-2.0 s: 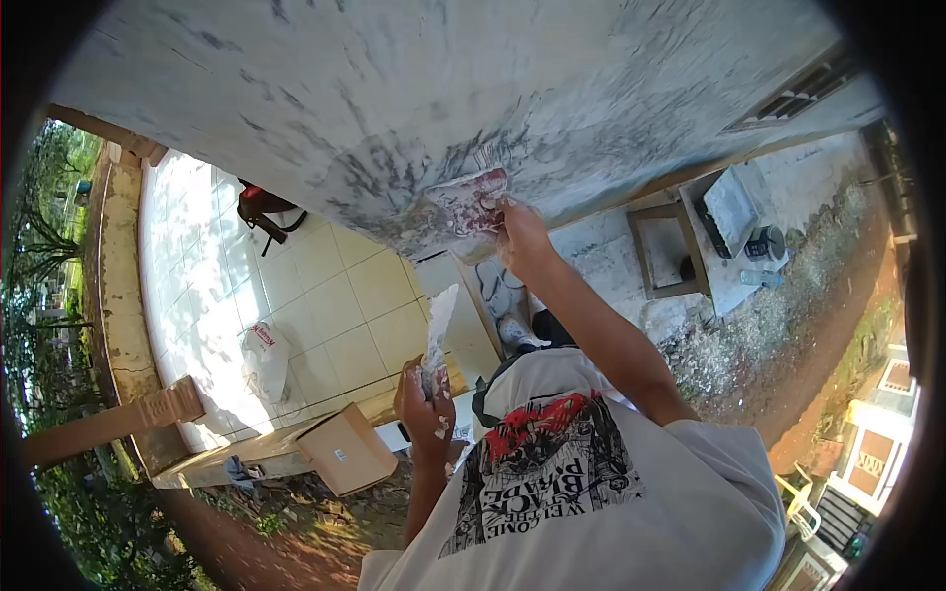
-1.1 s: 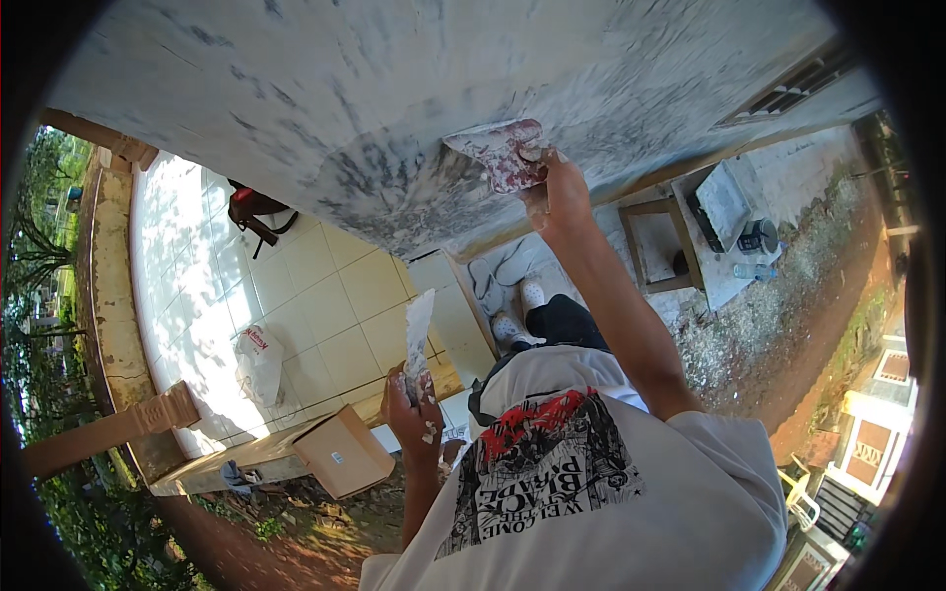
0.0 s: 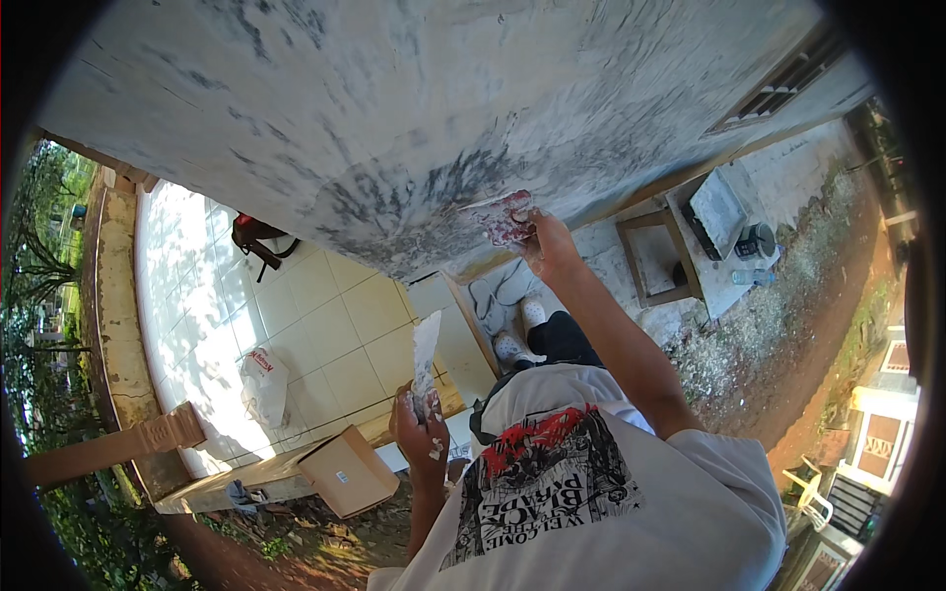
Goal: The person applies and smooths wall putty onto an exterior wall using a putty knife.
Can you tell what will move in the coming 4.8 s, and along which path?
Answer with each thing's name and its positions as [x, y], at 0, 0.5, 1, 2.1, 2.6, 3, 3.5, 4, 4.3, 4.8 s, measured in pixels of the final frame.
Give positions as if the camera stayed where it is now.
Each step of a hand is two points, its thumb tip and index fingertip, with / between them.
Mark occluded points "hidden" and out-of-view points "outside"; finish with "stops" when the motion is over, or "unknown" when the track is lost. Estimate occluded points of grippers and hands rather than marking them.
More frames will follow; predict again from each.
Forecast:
wide red putty scraper: [503, 217] [513, 213] [523, 204] [523, 134] [516, 149] [526, 201] [528, 122] [509, 171] [517, 136] [497, 176]
narrow putty knife: [424, 356] [419, 360] [410, 358] [417, 349] [420, 340] [419, 344] [410, 339] [404, 338] [410, 339] [402, 339]
left hand: [427, 394]/[416, 383] [423, 396]/[416, 388] [413, 395]/[407, 385] [417, 386]/[410, 378] [423, 379]/[416, 371] [418, 382]/[413, 374] [416, 378]/[408, 372] [407, 375]/[401, 373] [413, 378]/[406, 371] [406, 378]/[398, 370]
right hand: [527, 203]/[516, 201] [536, 203]/[524, 201] [548, 188]/[531, 189] [559, 117]/[543, 115] [541, 120]/[533, 123] [543, 198]/[536, 193] [567, 119]/[543, 112] [536, 169]/[524, 163] [558, 135]/[538, 124] [517, 168]/[511, 165]

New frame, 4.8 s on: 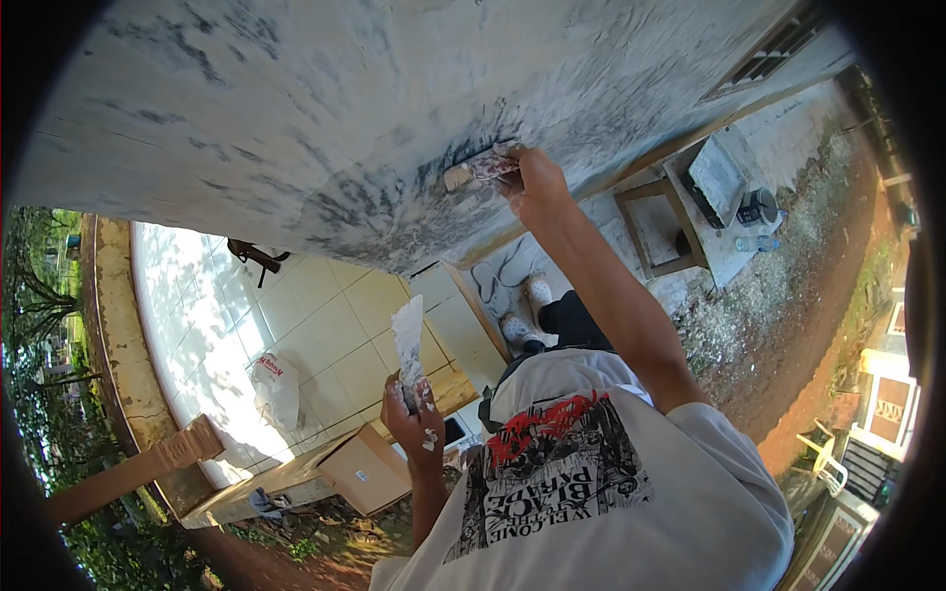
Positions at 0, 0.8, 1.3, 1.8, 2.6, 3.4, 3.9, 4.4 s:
wide red putty scraper: [491, 164] [493, 168] [474, 183] [484, 177] [487, 255] [510, 319] [537, 349] [545, 309]
narrow putty knife: [408, 341] [420, 337] [408, 345] [414, 338] [397, 314] [403, 290] [444, 290] [480, 318]
left hand: [415, 381]/[406, 373] [424, 377]/[415, 369] [416, 383]/[408, 376] [417, 378]/[413, 370] [463, 347]/[433, 332] [462, 334]/[432, 326] [469, 343]/[448, 328] [470, 366]/[458, 361]
right hand: [511, 154]/[504, 151] [520, 166]/[506, 158] [483, 183]/[487, 188] [493, 177]/[498, 177] [522, 283]/[501, 263] [526, 298]/[497, 320] [521, 325]/[490, 341] [539, 293]/[515, 298]

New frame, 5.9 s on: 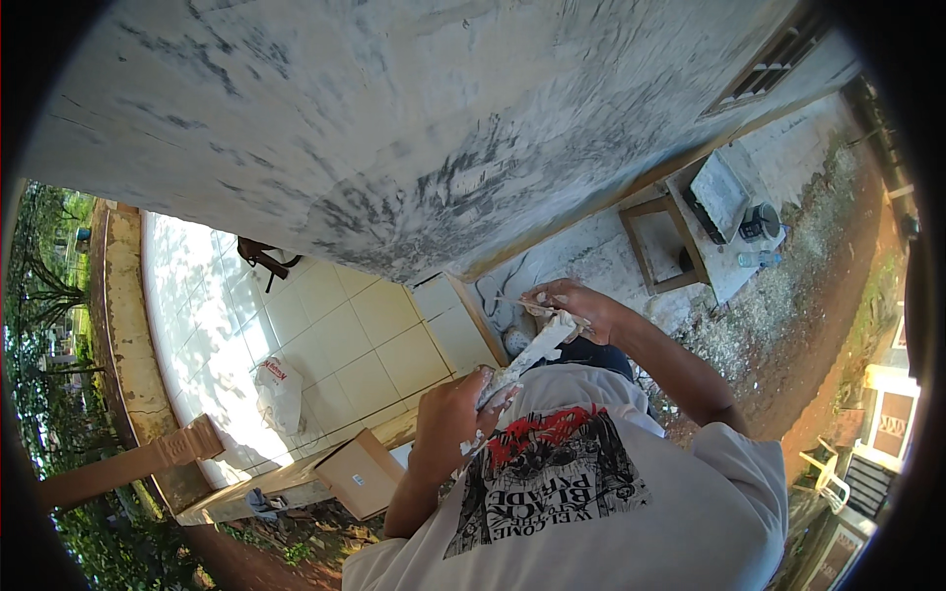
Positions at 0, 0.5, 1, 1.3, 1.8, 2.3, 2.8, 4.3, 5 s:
wide red putty scraper: [550, 312] [558, 294] [529, 275] [528, 279] [544, 276] [486, 213] [491, 224] [490, 216] [483, 211]
narrow putty knife: [534, 350] [508, 330] [479, 306] [486, 304] [483, 307] [412, 322] [407, 336] [412, 362] [449, 420]
left hand: [497, 397]/[486, 385] [491, 378]/[482, 371] [481, 346]/[472, 353] [488, 352]/[475, 346] [478, 355]/[468, 349] [423, 368]/[417, 360] [417, 370]/[414, 372] [425, 392]/[423, 397] [461, 441]/[459, 447]
right hand: [529, 293]/[520, 306] [559, 276]/[548, 277] [557, 263]/[551, 248] [557, 279]/[549, 265] [571, 269]/[555, 255] [494, 206]/[481, 201] [503, 213]/[491, 207] [502, 242]/[483, 221] [496, 243]/[474, 221]

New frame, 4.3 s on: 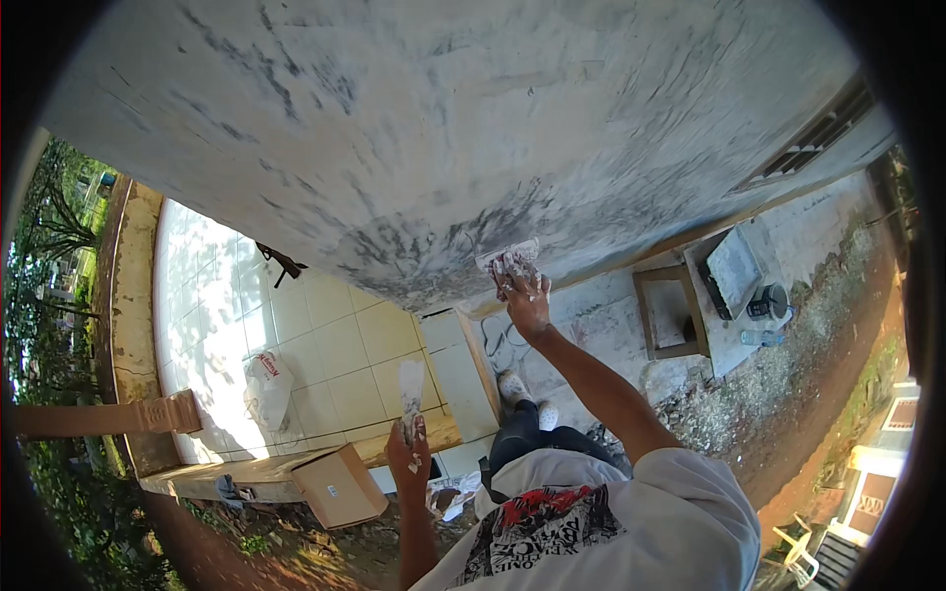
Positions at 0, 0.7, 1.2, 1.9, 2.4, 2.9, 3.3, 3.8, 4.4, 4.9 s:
wide red putty scraper: [510, 266] [504, 259] [511, 258] [500, 227] [498, 236] [504, 253] [511, 277] [504, 231] [515, 261] [514, 259]
narrow putty knife: [411, 393] [435, 453] [446, 448] [441, 445] [443, 448] [435, 451] [442, 439] stops
left hand: [418, 424]/[415, 428] [443, 475]/[440, 480] [453, 473]/[449, 480] [447, 470]/[441, 477] [447, 472]/[442, 477] [442, 474]/[438, 476] [447, 466]/[442, 469] stops
right hand: [517, 292]/[503, 269] [511, 292]/[494, 268] [522, 288]/[502, 265] [512, 272]/[500, 247] [505, 276]/[493, 248] [508, 285]/[500, 260] [513, 292]/[503, 270] [505, 267]/[495, 240] [513, 281]/[506, 259] [513, 283]/[501, 262]

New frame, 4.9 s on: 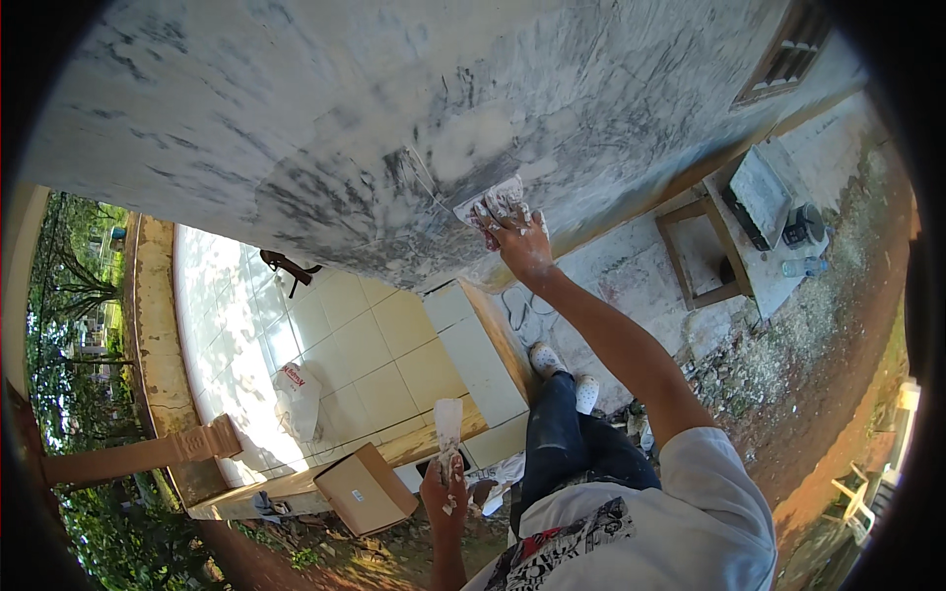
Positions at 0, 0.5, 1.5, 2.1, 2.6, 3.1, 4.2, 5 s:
wide red putty scraper: [492, 207] [479, 195] [489, 149] [509, 234] [470, 238] [423, 216] [420, 174] [473, 211]
narrow putty knife: [446, 430] [440, 430] [438, 431] [436, 435] [437, 433] [436, 433] [424, 444] [434, 431]
left hand: [454, 462]/[451, 467] [449, 460]/[447, 464] [446, 459]/[443, 464] [444, 461]/[443, 468] [446, 462]/[445, 469] [442, 464]/[442, 469] [431, 470]/[431, 475] [441, 458]/[439, 462]
right hand: [498, 234]/[477, 212] [493, 226]/[473, 203] [516, 189]/[490, 154] [506, 249]/[493, 230] [476, 265]/[455, 244] [443, 251]/[419, 228] [442, 223]/[419, 192] [486, 245]/[468, 225]

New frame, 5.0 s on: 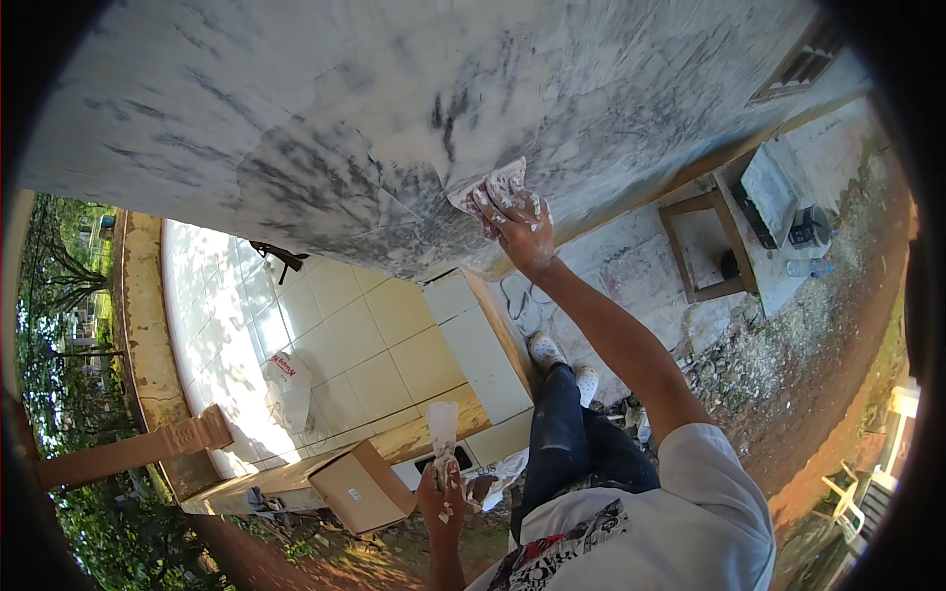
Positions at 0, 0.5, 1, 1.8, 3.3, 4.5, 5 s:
wide red putty scraper: [489, 192] [513, 122] [541, 152] [547, 64] [579, 12] [597, 38] [555, 205]
narrow putty knife: [442, 433] [438, 436] [432, 435] [445, 426] [460, 424] [462, 426] [460, 434]
left hand: [451, 463]/[448, 466] [446, 466]/[444, 469] [443, 464]/[441, 468] [450, 457]/[446, 460] [469, 456]/[464, 464] [469, 460]/[464, 464] [466, 464]/[462, 467]
right hand: [501, 230]/[484, 207] [520, 180]/[509, 149] [549, 193]/[540, 165] [567, 124]/[554, 85] [611, 71]/[588, 30] [639, 91]/[614, 56] [562, 230]/[551, 214]

